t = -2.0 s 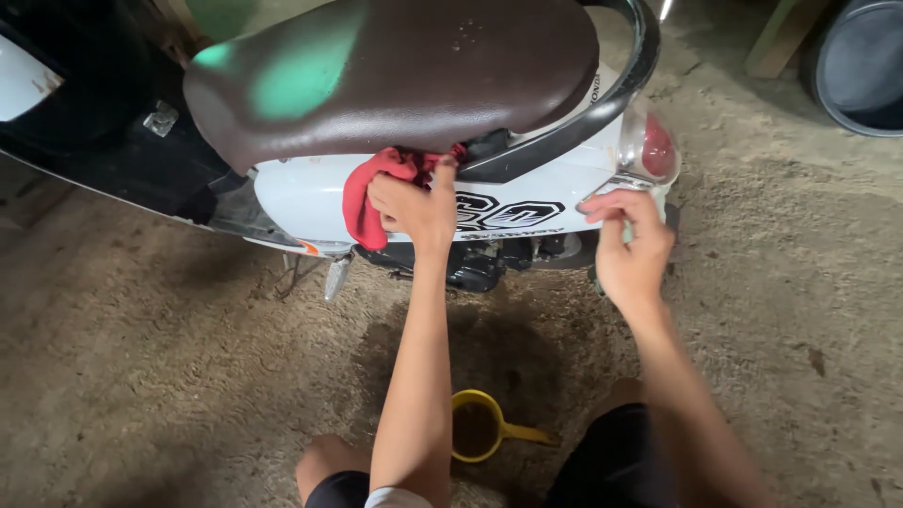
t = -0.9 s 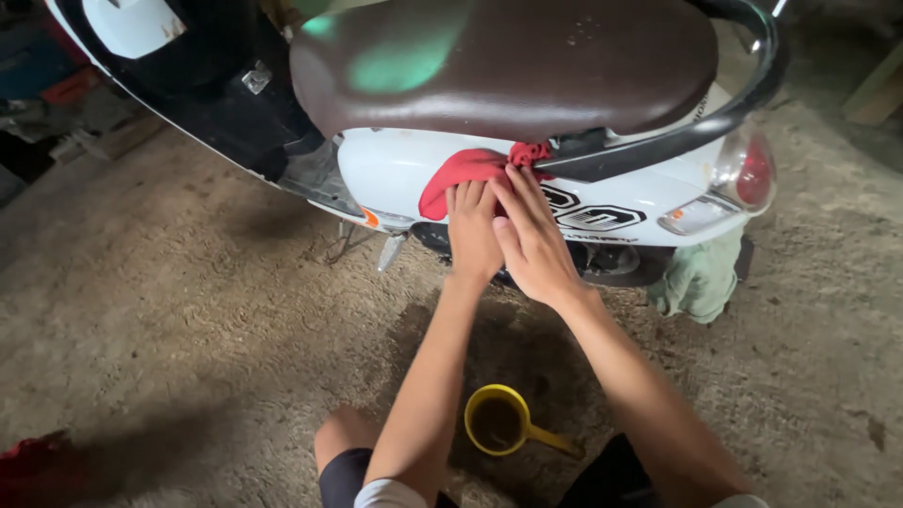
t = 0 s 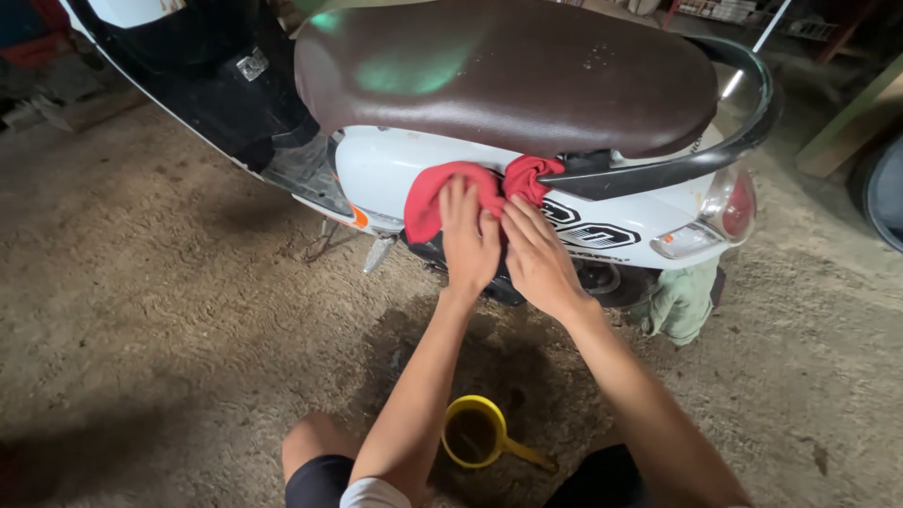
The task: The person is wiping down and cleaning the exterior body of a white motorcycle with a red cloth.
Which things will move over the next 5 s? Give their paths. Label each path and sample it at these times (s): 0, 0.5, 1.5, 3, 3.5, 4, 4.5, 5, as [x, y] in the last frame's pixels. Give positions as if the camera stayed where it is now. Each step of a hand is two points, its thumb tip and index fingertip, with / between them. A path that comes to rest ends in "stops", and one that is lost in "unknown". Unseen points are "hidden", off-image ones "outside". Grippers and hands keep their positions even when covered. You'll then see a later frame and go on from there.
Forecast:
red cloth: [473, 185] [502, 176] [478, 175] [485, 178] [481, 180] [495, 179] [491, 171] [478, 172]
left hand: [488, 212]/[475, 187] [519, 202]/[506, 165] [485, 180]/[477, 150] [529, 167]/[505, 163] [526, 171]/[501, 165] [530, 193]/[518, 164] [510, 199]/[508, 164] [519, 204]/[508, 164]
right hand: [514, 249]/[505, 213] [584, 207]/[571, 195] [571, 178]/[562, 174] [546, 199]/[548, 160] [557, 190]/[545, 164] [535, 197]/[550, 192] [499, 200]/[545, 165] [508, 202]/[541, 203]

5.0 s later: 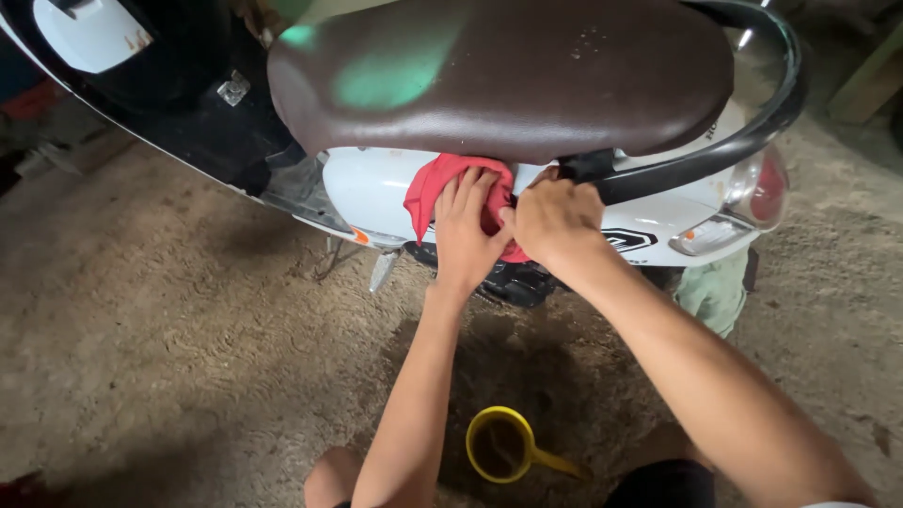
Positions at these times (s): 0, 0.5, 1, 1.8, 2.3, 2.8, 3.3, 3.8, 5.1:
red cloth: [459, 186] [466, 184] [469, 189] [492, 212] [509, 214] [541, 227] [539, 226] [565, 242] [668, 263]
left hand: [507, 215]/[490, 175] [499, 209]/[489, 178] [512, 224]/[512, 186] [525, 252]/[519, 213] [559, 236]/[505, 190] [590, 240]/[511, 190] [594, 242]/[518, 196] [611, 254]/[521, 201] [666, 300]/[695, 275]
right hand: [496, 214]/[533, 208] [498, 220]/[527, 170] [519, 226]/[524, 215] [529, 258]/[554, 201] [602, 242]/[618, 198] [649, 239]/[676, 204] [618, 233]/[650, 187] [649, 248]/[705, 214] [669, 296]/[724, 276]

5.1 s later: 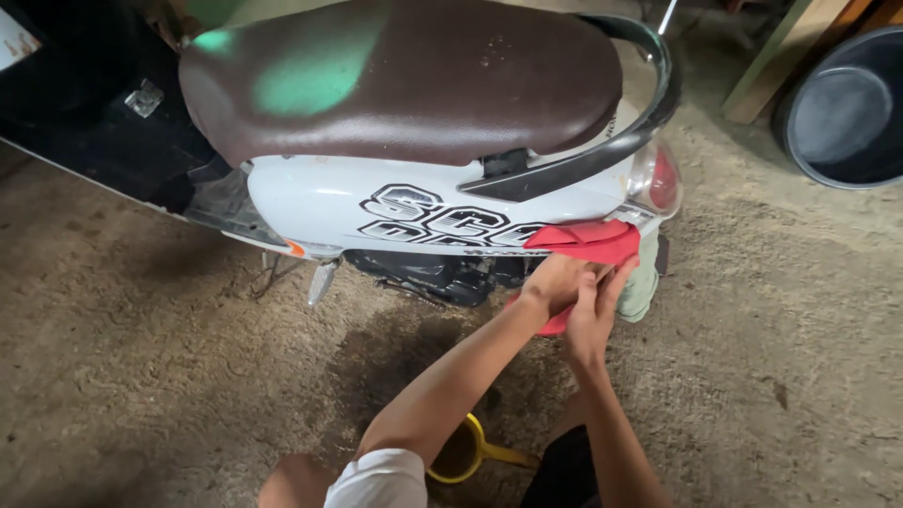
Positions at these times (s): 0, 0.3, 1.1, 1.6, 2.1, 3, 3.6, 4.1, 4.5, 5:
red cloth: [587, 246] [580, 237] [495, 254] [431, 264] [404, 195] [406, 186] [374, 192] [374, 187] [371, 188] [389, 199]
left hand: [589, 280]/[612, 255] [550, 295]/[567, 271] [461, 284]/[497, 273] [404, 266]/[409, 250] [442, 217]/[428, 181] [428, 203]/[416, 171] [414, 196]/[400, 166] [409, 187]/[394, 162] [392, 185]/[366, 161] [425, 208]/[405, 180]
right hand: [587, 275]/[633, 254] [589, 245]/[626, 224] [482, 272]/[514, 230] [459, 279]/[461, 239] [476, 245]/[475, 209] [454, 208]/[446, 199] [464, 195]/[458, 185] [454, 200]/[453, 182] [463, 190]/[459, 181] [429, 205]/[429, 197]

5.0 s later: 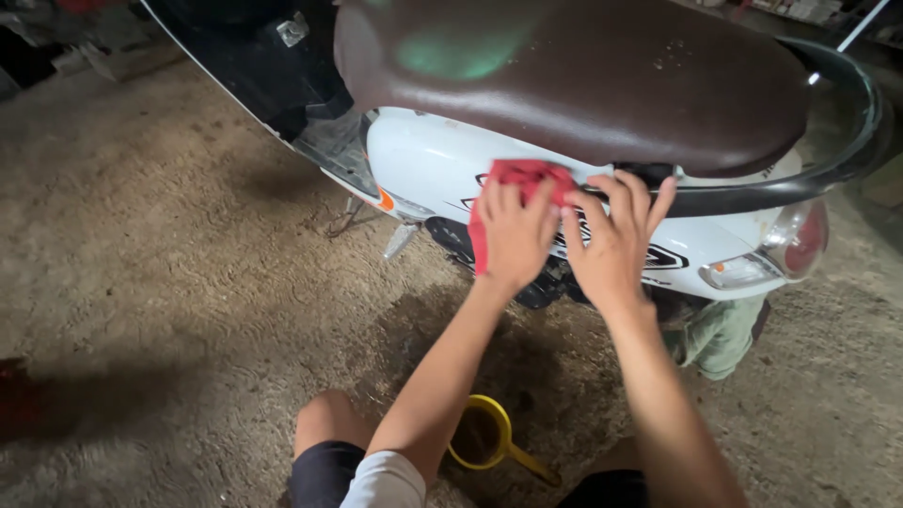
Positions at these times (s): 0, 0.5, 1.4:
red cloth: [522, 190] [486, 162] [470, 169]
left hand: [554, 210]/[544, 177] [506, 162]/[489, 135] [508, 163]/[490, 138]
right hand: [574, 207]/[577, 200] [578, 198]/[586, 205] [561, 193]/[568, 206]

